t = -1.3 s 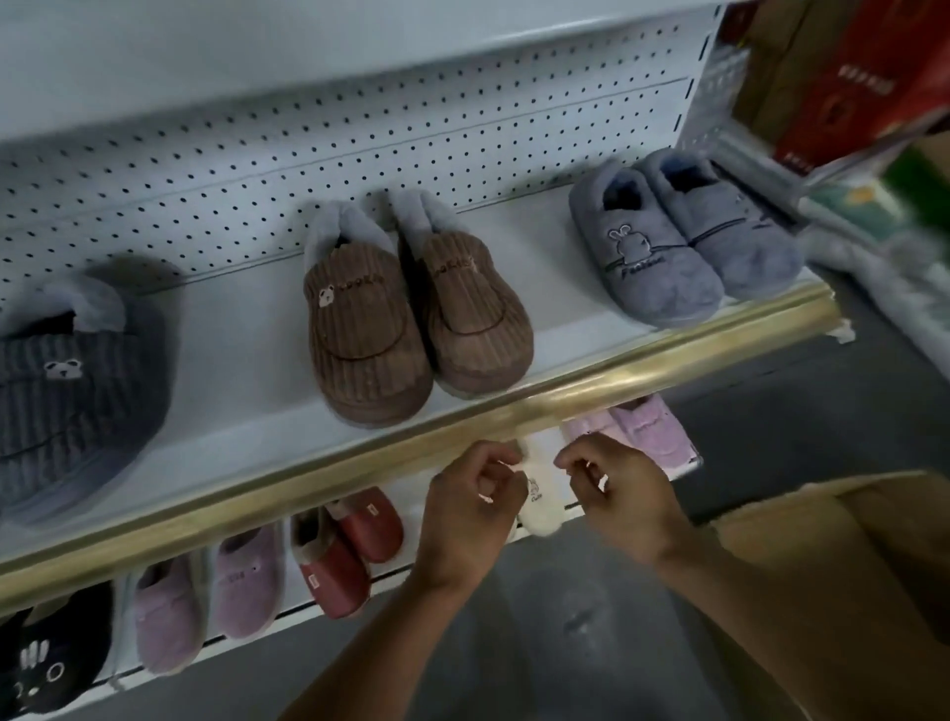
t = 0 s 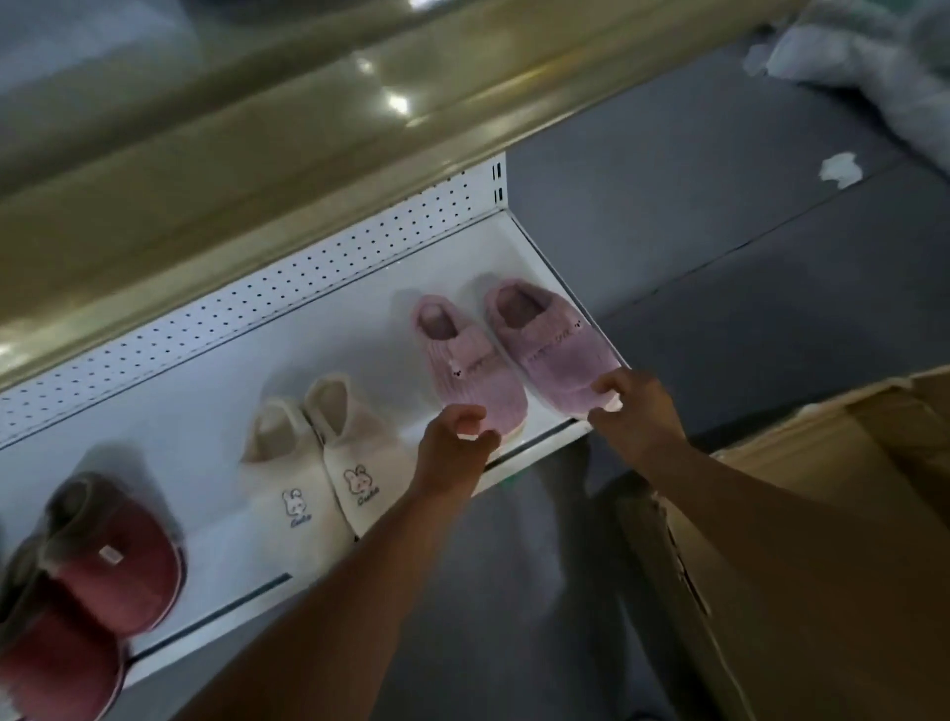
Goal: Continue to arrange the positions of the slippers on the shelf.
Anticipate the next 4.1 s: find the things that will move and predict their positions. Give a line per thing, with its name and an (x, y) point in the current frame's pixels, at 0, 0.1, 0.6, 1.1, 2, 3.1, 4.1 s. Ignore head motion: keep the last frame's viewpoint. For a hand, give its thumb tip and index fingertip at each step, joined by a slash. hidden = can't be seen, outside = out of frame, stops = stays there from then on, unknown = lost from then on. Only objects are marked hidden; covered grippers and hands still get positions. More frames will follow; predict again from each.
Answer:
cream bunny slipper: (292, 491) (292, 491) (292, 491) (292, 491) (309, 473) (284, 442) (302, 416)
cream bunny slipper: (361, 458) (361, 458) (361, 458) (361, 458) (361, 458) (338, 436) (344, 408)
left hand: (497, 435)/(490, 416) (496, 422)/(473, 392) (520, 419)/(450, 365) (519, 414)/(457, 358) (307, 503)/(267, 472) (314, 521)/(249, 476) (98, 675)/outside
right hand: (596, 420)/(592, 398) (586, 407)/(583, 383) (564, 400)/(582, 327) (552, 399)/(573, 324) (378, 483)/(369, 406) (323, 499)/(339, 422) (126, 627)/(96, 544)

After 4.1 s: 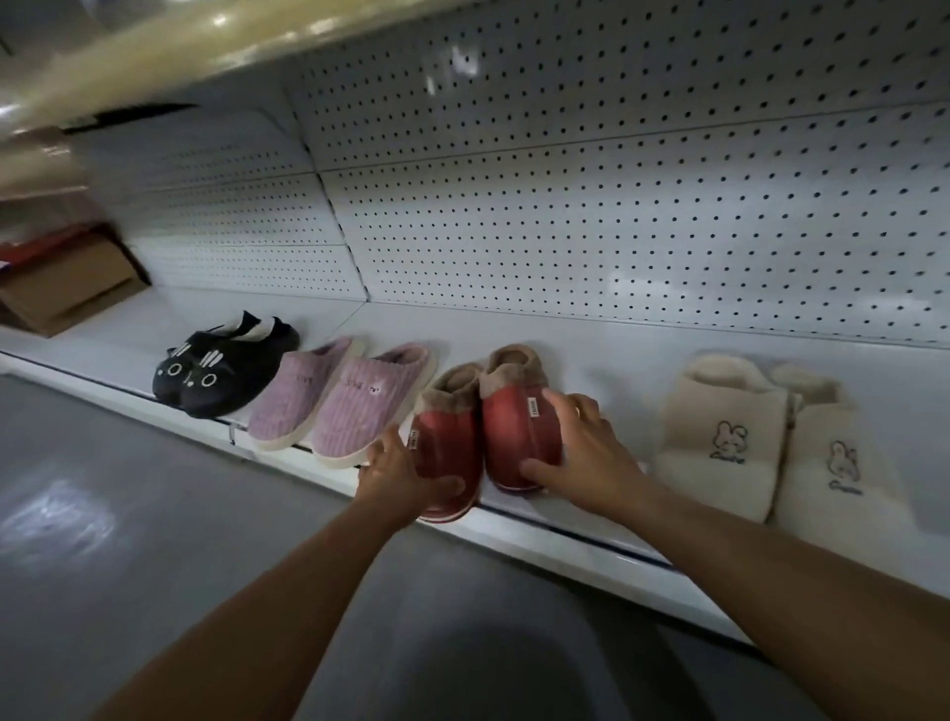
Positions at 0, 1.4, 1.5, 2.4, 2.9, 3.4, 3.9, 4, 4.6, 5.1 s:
red fur-lined slipper: (447, 443) (491, 412) stops
red fur-lined slipper: (520, 419) (540, 431) (527, 429) (505, 402) stops
pink ribbed slipper: (301, 394) (301, 394) (301, 394) (317, 380) (328, 373) (313, 373) (315, 368) (317, 368) (314, 375) (314, 375)
pink ribbed slipper: (371, 404) (371, 404) (371, 404) (361, 396) stops
left hand: (462, 487)/(394, 421) (477, 450)/(454, 383) (453, 440)/(443, 387) (313, 407)/(296, 366) (318, 405)/(301, 360) (278, 426)/(288, 401) (276, 422)/(299, 393) (277, 428)/(301, 396) (156, 433)/(190, 406) (127, 396)/(146, 355)
right hand: (521, 467)/(547, 386) (512, 417)/(541, 359) (492, 399)/(507, 344) (319, 447)/(362, 367) (310, 437)/(357, 359) (331, 448)/(343, 389) (297, 445)/(342, 397) (297, 444)/(347, 397) (153, 453)/(222, 393) (136, 412)/(192, 368)

